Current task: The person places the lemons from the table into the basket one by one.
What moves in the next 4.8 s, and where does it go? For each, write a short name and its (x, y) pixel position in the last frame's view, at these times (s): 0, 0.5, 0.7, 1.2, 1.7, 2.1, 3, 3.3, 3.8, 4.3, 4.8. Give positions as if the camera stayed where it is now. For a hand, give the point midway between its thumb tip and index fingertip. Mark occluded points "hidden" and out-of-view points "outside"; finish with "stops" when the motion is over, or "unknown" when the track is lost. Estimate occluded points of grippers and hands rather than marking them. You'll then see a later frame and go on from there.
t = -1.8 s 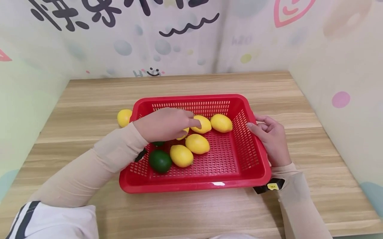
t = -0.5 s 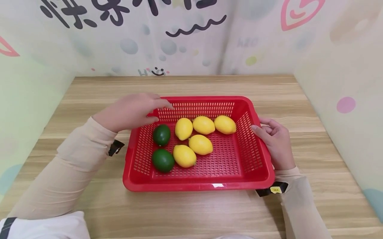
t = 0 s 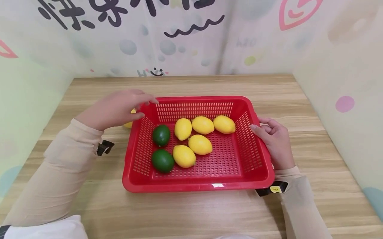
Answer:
yellow lemon: (130, 119) (130, 119) (130, 119) (130, 119) (130, 119) (128, 119) (128, 118) (128, 118) (127, 119) (125, 116) (124, 114)
left hand: (150, 114) (135, 114) (131, 114) (127, 115) (128, 118) (132, 120) (131, 120) (132, 120) (132, 120) (128, 118) (126, 116)

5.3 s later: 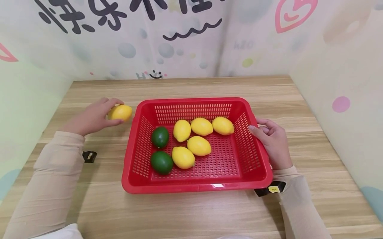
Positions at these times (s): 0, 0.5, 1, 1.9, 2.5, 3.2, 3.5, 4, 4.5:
yellow lemon: (121, 113) (118, 107) (117, 104) (130, 99) (141, 101) (150, 103) (154, 102) (164, 104) (176, 109)
left hand: (123, 115) (121, 110) (120, 105) (132, 101) (143, 104) (152, 105) (156, 105) (165, 106) (178, 112)

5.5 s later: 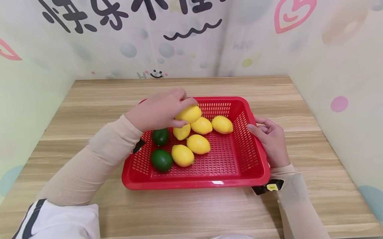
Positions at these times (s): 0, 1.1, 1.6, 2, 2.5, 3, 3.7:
yellow lemon: (189, 115) (204, 128) (213, 138) (219, 144) (219, 148) (217, 154) (214, 150)
left hand: (191, 117) (205, 132) (214, 141) (220, 145) (220, 149) (218, 155) (217, 147)

